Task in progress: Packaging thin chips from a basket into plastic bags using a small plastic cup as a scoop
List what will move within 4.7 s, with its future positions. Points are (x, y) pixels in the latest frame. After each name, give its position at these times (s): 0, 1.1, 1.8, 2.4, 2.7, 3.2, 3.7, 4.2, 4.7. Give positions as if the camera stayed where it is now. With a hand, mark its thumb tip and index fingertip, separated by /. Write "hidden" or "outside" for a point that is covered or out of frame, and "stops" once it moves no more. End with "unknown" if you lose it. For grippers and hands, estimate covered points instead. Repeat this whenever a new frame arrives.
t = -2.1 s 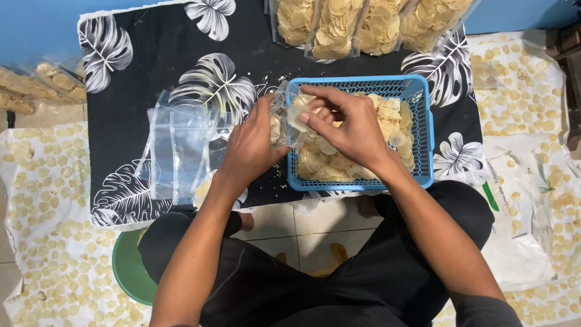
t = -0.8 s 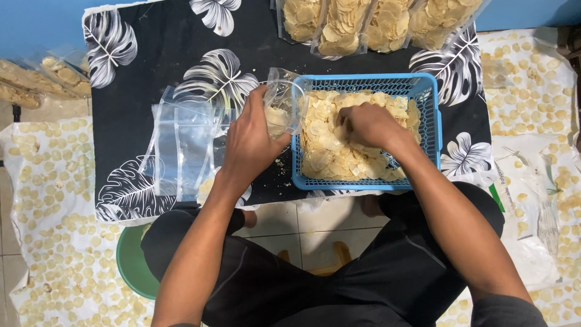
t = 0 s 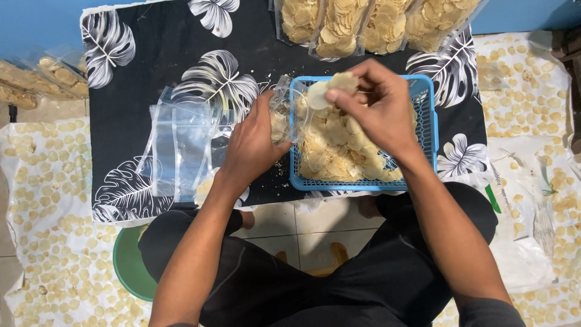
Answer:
clear plastic zip bag: (287, 113) (287, 114) (289, 115) (290, 114) (288, 114) (289, 116) (270, 98) (221, 72) (300, 80)
handful of thin yellow chips: hidden (343, 114) (324, 96) hidden hidden hidden hidden hidden hidden
left hand: (286, 145)/(271, 91) (280, 145)/(269, 91) (282, 144)/(271, 92) (281, 144)/(272, 93) (281, 144)/(272, 91) (283, 145)/(274, 93) (280, 125)/(259, 81) (248, 85)/(196, 65) (267, 93)/(253, 77)
right hand: (330, 95)/(340, 86) (348, 117)/(349, 115) (330, 96)/(338, 88) (329, 127)/(323, 109) (333, 131)/(322, 126) (339, 92)/(340, 87) (337, 85)/(328, 84) (335, 93)/(329, 85) (308, 129)/(301, 96)

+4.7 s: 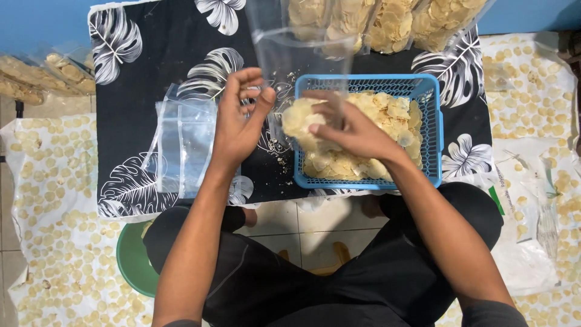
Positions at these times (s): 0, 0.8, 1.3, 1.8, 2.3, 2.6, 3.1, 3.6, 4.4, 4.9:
clear plastic zip bag: (304, 77) (337, 51) (327, 61) (278, 87) (324, 118) (354, 139) (387, 157) (373, 149) (362, 131) (335, 120)
left hand: (272, 88)/(258, 73) (278, 95)/(290, 93) (282, 100)/(289, 98) (260, 85)/(269, 96) (316, 125)/(321, 99) (349, 159)/(357, 135) (376, 190)/(374, 192) (388, 205)/(381, 206) (363, 177)/(357, 182) (346, 170)/(344, 170)
right hand: (311, 126)/(305, 93) (358, 80)/(354, 119) (333, 114)/(326, 111) (314, 117)/(306, 91) (331, 148)/(344, 104) (353, 189)/(387, 126) (370, 226)/(373, 201) (399, 178)/(390, 155) (373, 125)/(364, 108) (324, 104)/(317, 84)

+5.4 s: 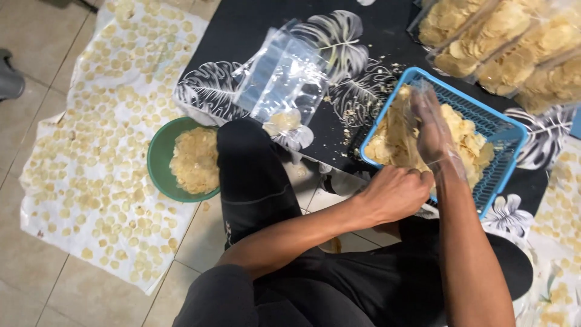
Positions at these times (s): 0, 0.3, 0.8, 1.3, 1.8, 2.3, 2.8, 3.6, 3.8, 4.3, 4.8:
clear plastic zip bag: (428, 132) (447, 129) (435, 87) (403, 53) (398, 51) (560, 229) (543, 159) (448, 93) (439, 100) (435, 103) (439, 110)
handful of thin yellow chips: hidden hidden hidden hidden hidden hidden hidden (486, 115) (479, 118) (500, 108) (480, 101)
left hand: (420, 187)/(417, 185) (435, 210)/(465, 152) (436, 110)/(423, 38) (424, 72)/(394, 3) (416, 68)/(388, 9) (527, 260)/(562, 199) (529, 187)/(545, 106) (439, 122)/(448, 57) (427, 138)/(444, 66) (430, 142)/(434, 76) (436, 149)/(437, 78)
right hand: (415, 105)/(410, 91) (430, 110)/(436, 88) (471, 123)/(440, 89) (513, 102)/(496, 84) (390, 134)/(414, 99) (512, 266)/(527, 266) (499, 212)/(503, 205) (497, 127)/(496, 115) (487, 127)/(487, 117) (513, 110)/(521, 101) (493, 105)/(495, 103)

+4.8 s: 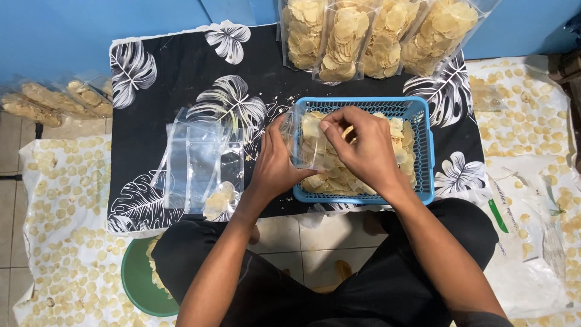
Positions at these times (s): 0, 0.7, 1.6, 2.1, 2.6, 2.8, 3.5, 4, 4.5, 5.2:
clear plastic zip bag: (303, 138) (269, 126) (282, 140) (286, 139) (287, 140) (287, 141) (291, 144) stops
left hand: (322, 170)/(285, 115) (299, 149)/(250, 109) (306, 172)/(263, 106) (308, 168)/(269, 109) (308, 170)/(273, 110) (307, 172)/(273, 112) (310, 175)/(277, 113) stops
right hand: (325, 125)/(326, 122) (351, 144)/(356, 131) (348, 147)/(337, 123) (334, 144)/(336, 127) (347, 131)/(344, 131) (347, 125)/(338, 124) (345, 124)/(344, 112) (347, 140)/(346, 137) (329, 149)/(323, 139) (329, 121)/(331, 116)

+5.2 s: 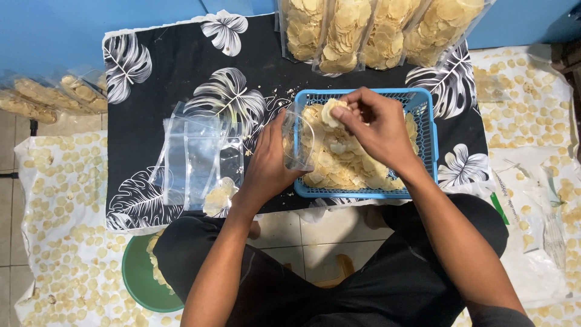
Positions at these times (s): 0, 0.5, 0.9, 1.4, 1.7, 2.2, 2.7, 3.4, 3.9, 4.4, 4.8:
handful of thin yellow chips: hidden hidden (348, 125) (343, 117) (331, 114) (316, 122) hidden hidden hidden hidden hidden
left hand: (314, 169)/(284, 105) (315, 170)/(284, 106) (314, 172)/(284, 107) (314, 169)/(284, 106) (315, 173)/(286, 107) (316, 171)/(286, 106) (315, 170)/(283, 106) (315, 171)/(283, 106) (312, 163)/(276, 96) (316, 168)/(289, 92) (314, 162)/(286, 97)
right hand: (336, 113)/(337, 107) (363, 139)/(362, 128) (354, 130)/(346, 118) (351, 119)/(350, 120) (339, 114)/(336, 110) (325, 129)/(320, 116) (348, 135)/(348, 126) (336, 139)/(331, 134) (332, 119)/(335, 117) (329, 123)/(330, 113) (332, 119)/(325, 104)

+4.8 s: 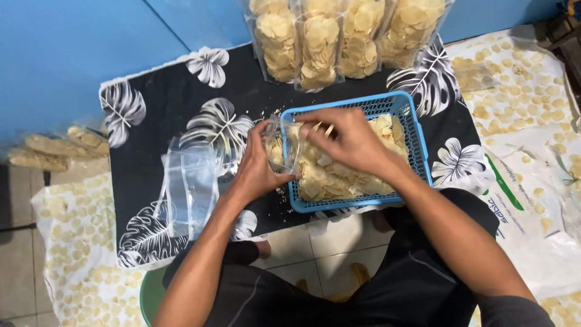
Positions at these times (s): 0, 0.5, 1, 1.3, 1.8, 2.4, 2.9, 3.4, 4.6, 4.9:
handful of thin yellow chips: hidden hidden (338, 136) (336, 133) (307, 120) hidden hidden hidden hidden hidden
left hand: (300, 176)/(267, 118) (290, 175)/(259, 115) (290, 176)/(267, 108) (292, 176)/(269, 111) (298, 175)/(273, 113) (293, 176)/(271, 115) stops
right hand: (307, 133)/(300, 120) (349, 132)/(355, 127) (340, 142)/(343, 138) (344, 137)/(344, 136) (314, 122)/(318, 123) (328, 144)/(324, 135) (333, 139)/(334, 140) (328, 152)/(324, 144) (305, 141)/(300, 132) (316, 129)/(308, 124)

